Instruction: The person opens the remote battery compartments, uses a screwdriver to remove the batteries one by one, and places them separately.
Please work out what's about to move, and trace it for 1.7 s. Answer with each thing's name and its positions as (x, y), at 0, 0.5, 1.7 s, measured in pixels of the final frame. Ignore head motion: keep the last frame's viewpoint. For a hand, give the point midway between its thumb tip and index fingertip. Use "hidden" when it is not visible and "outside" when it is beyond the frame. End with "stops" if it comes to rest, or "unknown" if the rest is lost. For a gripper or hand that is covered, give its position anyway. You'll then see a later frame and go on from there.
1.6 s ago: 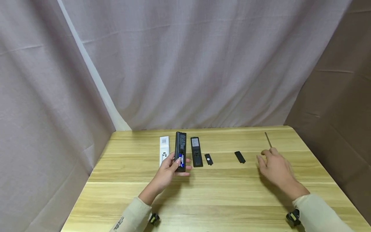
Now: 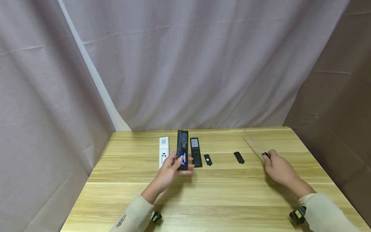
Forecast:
black and yellow screwdriver: (264, 153) (238, 168) (225, 180)
black remote control: (183, 150) (184, 150) (189, 143)
blue AAA battery: (184, 159) (186, 158) (192, 154)
blue AAA battery: (182, 159) (184, 158) (190, 153)
left hand: (191, 153) (193, 152) (198, 148)
right hand: (270, 156) (247, 175) (234, 186)

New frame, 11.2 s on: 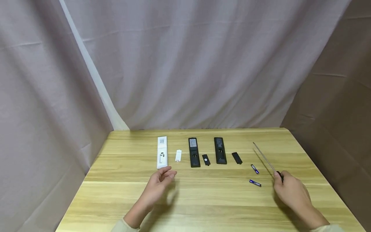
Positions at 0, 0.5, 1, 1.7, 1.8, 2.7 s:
black and yellow screwdriver: (275, 171) (269, 167) (267, 161) (266, 152) stops
left hand: (179, 170) (177, 169) (175, 171) (172, 170) (172, 169) (169, 170)
right hand: (281, 176) (275, 170) (272, 165) (271, 153) stops

